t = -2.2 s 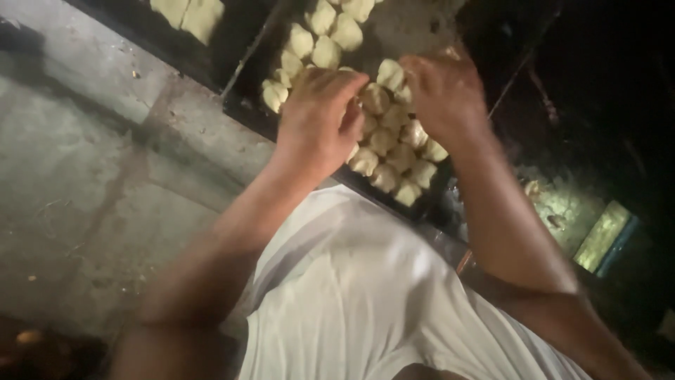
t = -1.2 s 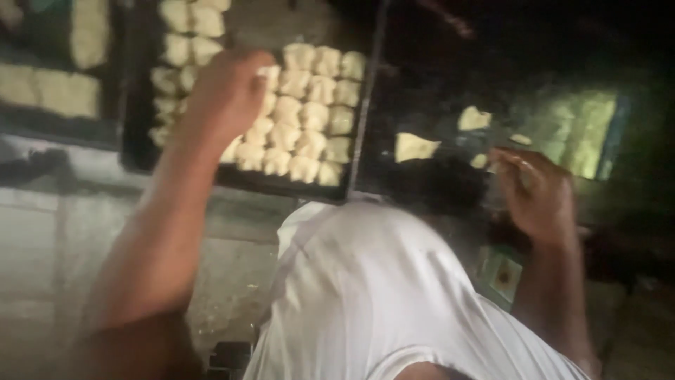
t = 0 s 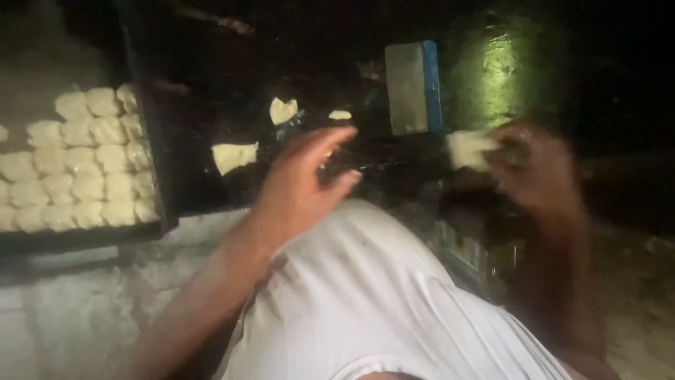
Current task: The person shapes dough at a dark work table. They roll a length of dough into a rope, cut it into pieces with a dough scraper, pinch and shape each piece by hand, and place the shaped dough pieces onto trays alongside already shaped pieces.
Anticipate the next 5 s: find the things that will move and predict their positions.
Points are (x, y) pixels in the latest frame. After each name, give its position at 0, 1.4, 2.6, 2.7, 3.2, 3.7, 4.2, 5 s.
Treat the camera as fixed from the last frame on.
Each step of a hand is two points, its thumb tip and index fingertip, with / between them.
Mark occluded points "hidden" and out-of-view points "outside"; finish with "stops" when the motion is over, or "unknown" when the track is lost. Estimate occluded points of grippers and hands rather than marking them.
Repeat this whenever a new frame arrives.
squarish dough piece: (470, 150) (290, 154) (293, 159) (302, 160) (289, 109) (248, 95) (190, 88) (185, 61)
left hand: (354, 178)/(352, 130) (287, 174)/(283, 177) (279, 167)/(277, 144) (288, 172)/(291, 162) (207, 168)/(192, 138) (119, 219)/(105, 199) (71, 251)/(62, 236) (88, 239)/(93, 230)
right hand: (485, 158)/(492, 141) (383, 172)/(379, 157) (316, 179)/(320, 170) (316, 142)/(312, 143) (292, 97)/(294, 93) (249, 95)/(248, 73) (168, 73)/(159, 72) (167, 81)/(154, 53)

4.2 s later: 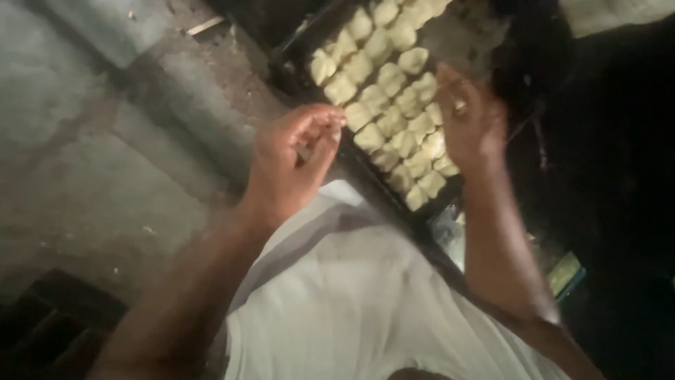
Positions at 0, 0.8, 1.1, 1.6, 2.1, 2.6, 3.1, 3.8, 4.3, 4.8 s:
squarish dough piece: (459, 106) (462, 84) hidden hidden hidden hidden hidden hidden hidden hidden
wedge-shaped dough piece: (517, 205) (517, 205) (517, 205) (517, 205) (544, 215) (572, 191) (522, 177) (530, 199) (547, 225) (540, 217)
small dough scrap: (551, 210) (551, 210) (551, 210) (551, 210) (551, 210) (551, 210) (499, 207) (516, 226) hidden hidden
left hand: (338, 131)/(341, 114) (338, 130)/(340, 125) (363, 133)/(363, 129) (413, 153)/(417, 147) (474, 187)/(480, 176) (458, 189)/(462, 173) (439, 173)/(454, 150) (471, 197)/(476, 192) (491, 208)/(498, 200) (492, 204)/(484, 200)
right hand: (465, 86)/(451, 75) (435, 79)/(447, 57) (430, 84)/(440, 38) (534, 196)/(524, 190) (477, 208)/(477, 201) (508, 198)/(507, 199) (463, 210)/(465, 195) (460, 214)/(480, 204) (499, 211)/(499, 202) (507, 223)/(512, 204)

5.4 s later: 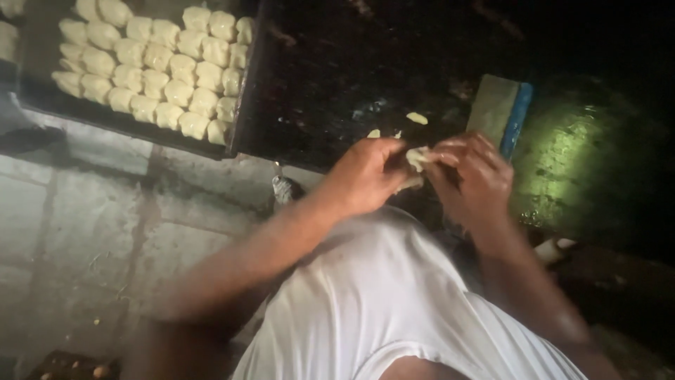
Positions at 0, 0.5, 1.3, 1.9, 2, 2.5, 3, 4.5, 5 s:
long dough strip: hidden hidden hidden hidden hidden hidden hidden (55, 24) outside
wedge-shaped dough piece: (418, 158) (400, 148) (377, 134) (380, 146) (379, 149) (394, 137) hidden hidden hidden
left hand: (415, 179)/(409, 173) (400, 153)/(405, 146) (372, 144)/(385, 136) (372, 159)/(376, 154) (364, 160)/(365, 138) (281, 129)/(278, 103) (244, 137)/(245, 120) (152, 158)/(135, 136) (140, 160)/(131, 147)
right hand: (420, 156)/(430, 152) (398, 174)/(408, 177) (383, 171)/(388, 147) (381, 135)/(379, 122) (381, 150)/(376, 136) (441, 110)/(439, 99) (420, 167)/(414, 139) unknown

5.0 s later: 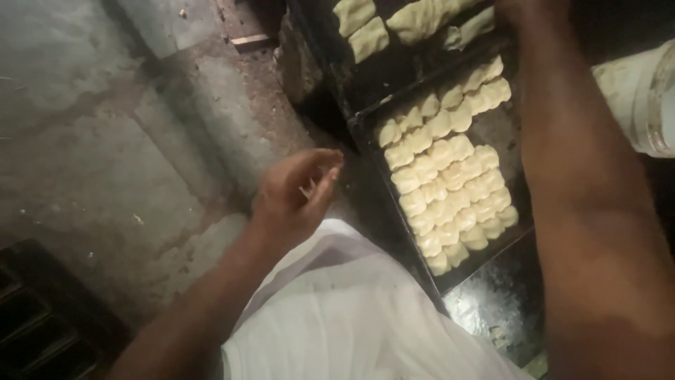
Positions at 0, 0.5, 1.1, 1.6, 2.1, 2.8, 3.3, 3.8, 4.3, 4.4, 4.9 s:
long dough strip: (478, 57) hidden outside outside outside outside outside outside outside outside outside
left hand: (332, 173)/(335, 156) (389, 156)/(391, 121) (505, 375)/(491, 335) (503, 362)/(492, 343) (526, 362)/(506, 349) (534, 377)/(508, 358) (531, 373)/(508, 350) (529, 377)/(506, 360) (532, 376)/(510, 365) (531, 374)/(509, 364) (525, 371)/(502, 360)

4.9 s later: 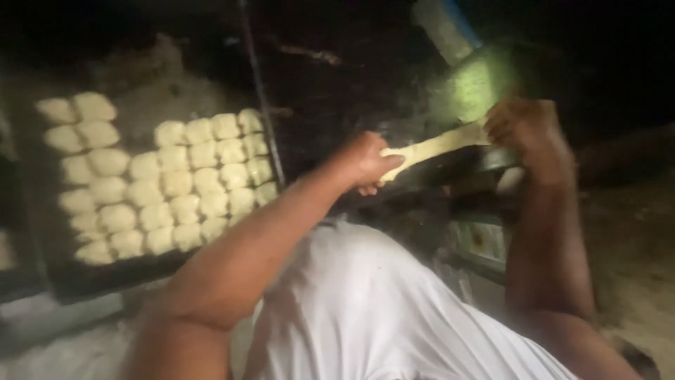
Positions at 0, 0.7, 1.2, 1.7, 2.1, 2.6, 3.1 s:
long dough strip: (464, 136) (456, 134) (486, 129) (470, 130) (461, 125) (467, 132) (470, 134)
left hand: (403, 156)/(388, 169) (399, 148)/(378, 166) (382, 158)/(373, 148) (382, 159)/(376, 154) (369, 158)/(371, 126) (341, 159)/(337, 147) (297, 165)/(284, 153)
right hand: (482, 112)/(477, 117) (470, 118)/(467, 122) (429, 130)/(427, 136) (416, 126)/(412, 136) (402, 133)/(393, 135) (370, 145)/(359, 137) (358, 158)/(346, 151)

